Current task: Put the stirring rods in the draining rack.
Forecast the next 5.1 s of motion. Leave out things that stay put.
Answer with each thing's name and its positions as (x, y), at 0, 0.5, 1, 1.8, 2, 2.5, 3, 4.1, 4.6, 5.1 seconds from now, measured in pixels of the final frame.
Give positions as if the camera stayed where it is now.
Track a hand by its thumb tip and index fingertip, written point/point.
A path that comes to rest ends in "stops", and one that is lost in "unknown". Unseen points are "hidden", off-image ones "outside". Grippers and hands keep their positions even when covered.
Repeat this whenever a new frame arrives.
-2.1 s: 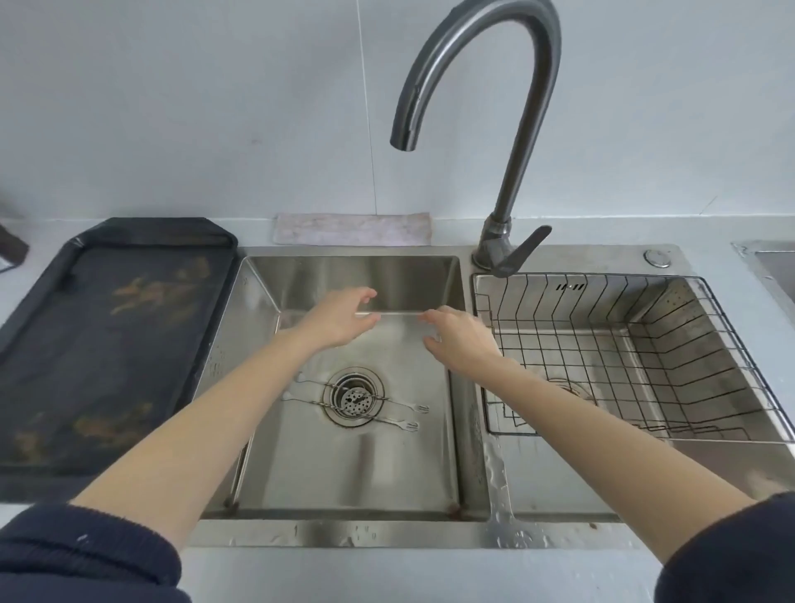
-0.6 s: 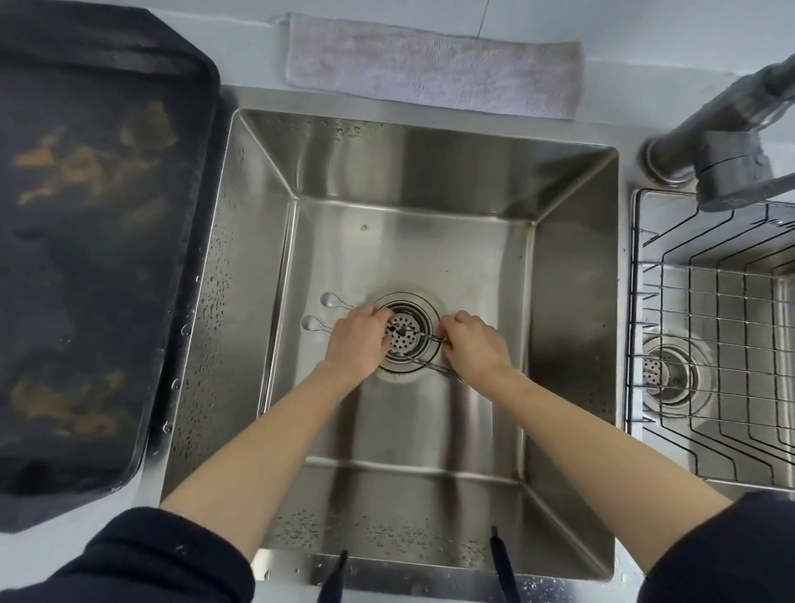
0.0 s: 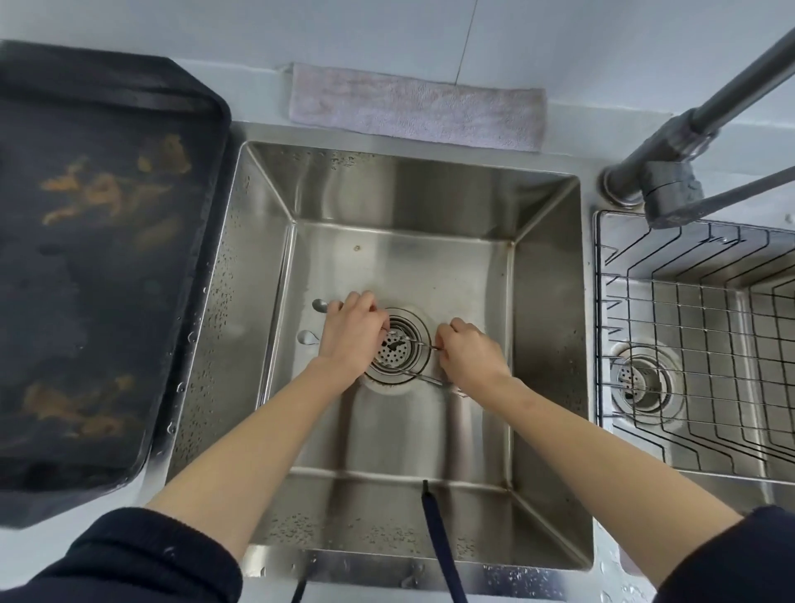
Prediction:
twisted metal stirring rod with fork end: (396, 334) (418, 315) (577, 323) outside (763, 353) (716, 332) (695, 332) (703, 333) stops
left hand: (386, 322)/(386, 317) (397, 294)/(394, 286) (545, 285)/(528, 273) (744, 327)/(726, 316) (723, 337)/(710, 325) (675, 342)/(676, 315) (655, 344)/(651, 317) (596, 308)/(591, 257) (409, 337)/(405, 286) (354, 347)/(358, 323)
right hand: (455, 346)/(445, 335) (487, 317)/(474, 306) (662, 313)/(641, 298) outside outside (779, 342)/(767, 339) (748, 339)/(738, 336) (676, 337)/(668, 285) (504, 355)/(498, 307) (446, 362)/(438, 342)

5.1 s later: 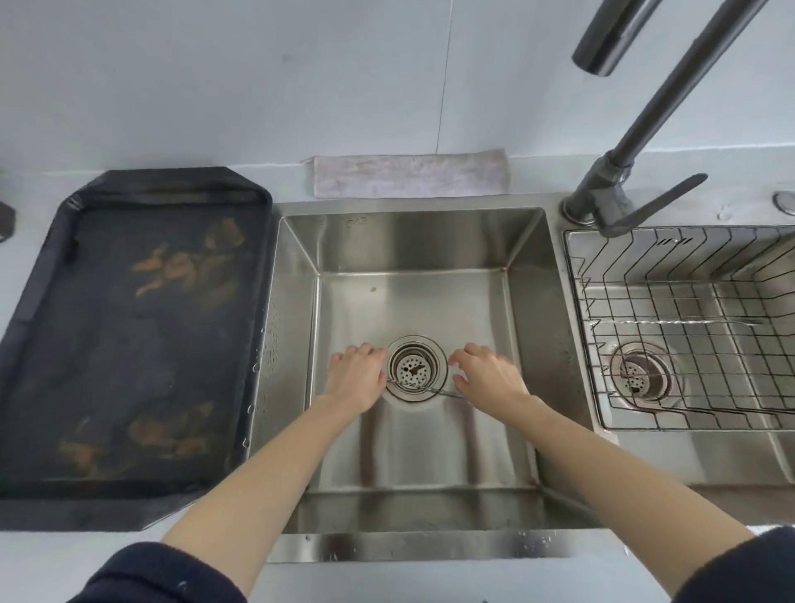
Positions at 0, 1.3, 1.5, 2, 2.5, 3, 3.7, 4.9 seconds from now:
twisted metal stirring rod with fork end: (410, 388) (403, 365) (410, 354) (447, 328) (560, 341) (733, 349) (727, 355) (692, 345)
left hand: (382, 366)/(382, 348) (393, 356)/(403, 353) (400, 342)/(410, 338) (423, 316)/(436, 308) (549, 323)/(548, 314) (691, 329)/(701, 316) (692, 359)/(693, 336) (656, 360)/(652, 334)
right hand: (460, 369)/(452, 355) (449, 369)/(444, 364) (457, 355)/(453, 351) (502, 330)/(495, 325) (622, 346)/(612, 340) (783, 352)/(776, 348) (774, 340)/(758, 340) (726, 340)/(715, 339)

